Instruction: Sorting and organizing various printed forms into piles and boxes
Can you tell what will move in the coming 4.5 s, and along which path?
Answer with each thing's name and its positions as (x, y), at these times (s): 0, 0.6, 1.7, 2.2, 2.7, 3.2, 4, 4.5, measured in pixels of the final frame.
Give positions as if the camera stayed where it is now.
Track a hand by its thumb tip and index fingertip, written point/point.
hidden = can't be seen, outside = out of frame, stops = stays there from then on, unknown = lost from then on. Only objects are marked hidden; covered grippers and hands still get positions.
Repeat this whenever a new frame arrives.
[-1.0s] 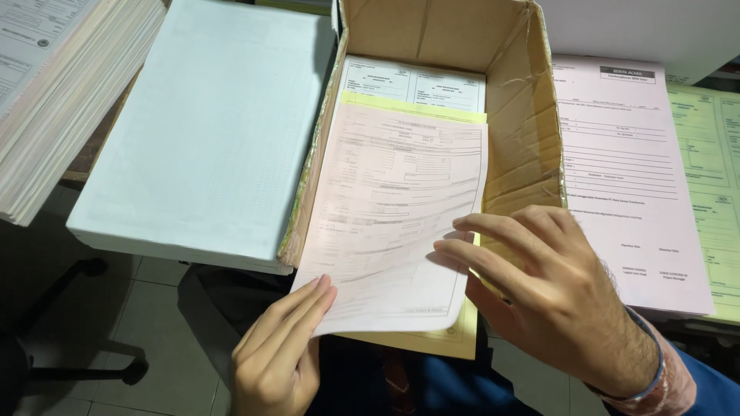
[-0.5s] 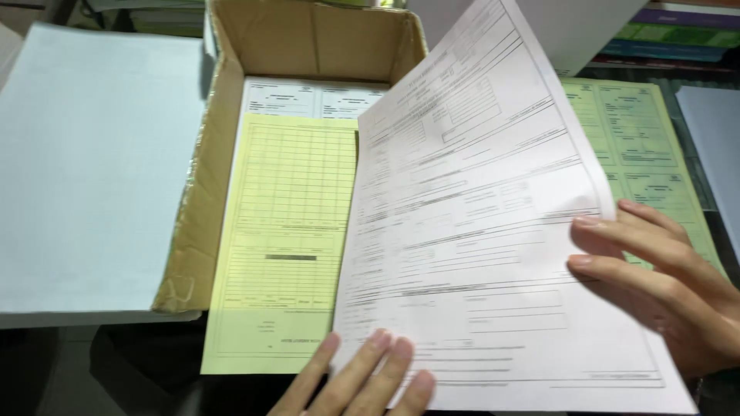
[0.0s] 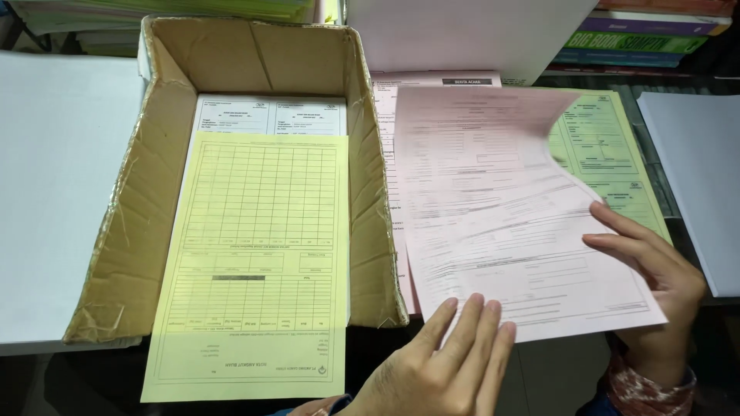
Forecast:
pink printed form: (509, 217) (462, 194) (439, 184) (452, 190) (460, 195) (465, 202) stops
yellow form with table grid: (257, 257) (257, 257) (257, 257) (257, 257) (257, 257) (274, 262) (385, 283) (678, 260)
left hand: (498, 358)/(506, 325) (434, 299)/(446, 293) (455, 301)/(468, 289) (458, 307)/(459, 306) (464, 313)/(468, 312) (294, 394)/(295, 340) outside (531, 287)/(575, 240)
right hand: (580, 267)/(586, 238) (553, 329)/(562, 240) (549, 241)/(556, 181) (528, 334)/(540, 234) (562, 296)/(559, 216) (555, 267)/(552, 207) (510, 210)/(508, 213) outside

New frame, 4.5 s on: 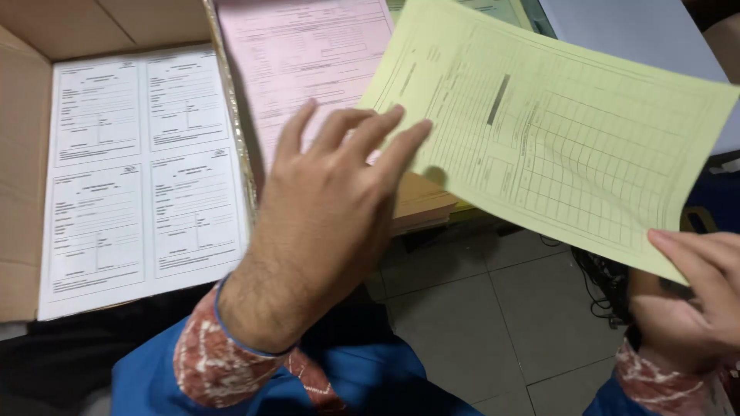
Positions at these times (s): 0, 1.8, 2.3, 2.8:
yellow form with table grid: (549, 133) (503, 94) (458, 109) (458, 109)
white four-panel form: (143, 173) (143, 173) (145, 176) (183, 212)
left hand: (387, 183)/(414, 120) (481, 193)/(490, 204) (183, 304)/(151, 259) (72, 378)/(82, 369)
right hand: (652, 239)/(657, 234) (574, 185)/(591, 158) unknown

